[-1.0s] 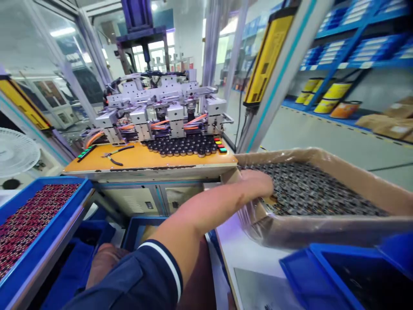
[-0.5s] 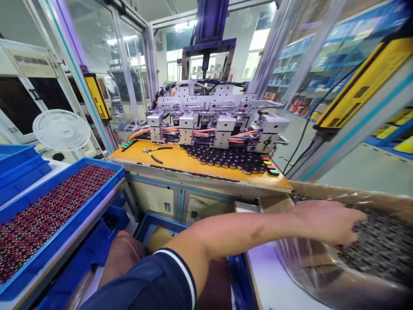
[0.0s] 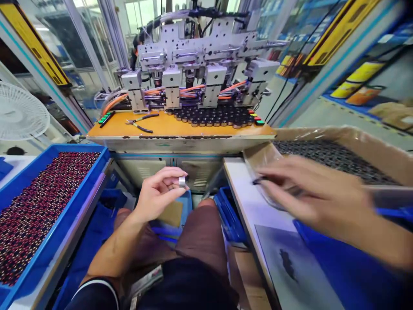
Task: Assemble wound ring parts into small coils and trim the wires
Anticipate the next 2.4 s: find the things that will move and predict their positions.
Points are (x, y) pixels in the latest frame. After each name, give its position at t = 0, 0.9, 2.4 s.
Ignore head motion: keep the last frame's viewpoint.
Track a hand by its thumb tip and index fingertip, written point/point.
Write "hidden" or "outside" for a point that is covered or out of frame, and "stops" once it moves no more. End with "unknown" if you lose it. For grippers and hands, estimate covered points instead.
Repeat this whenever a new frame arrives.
silver metal ring: (183, 181) (179, 200) (176, 206)
left hand: (185, 192)/(184, 175) (181, 214)/(177, 199) (182, 221)/(178, 198)

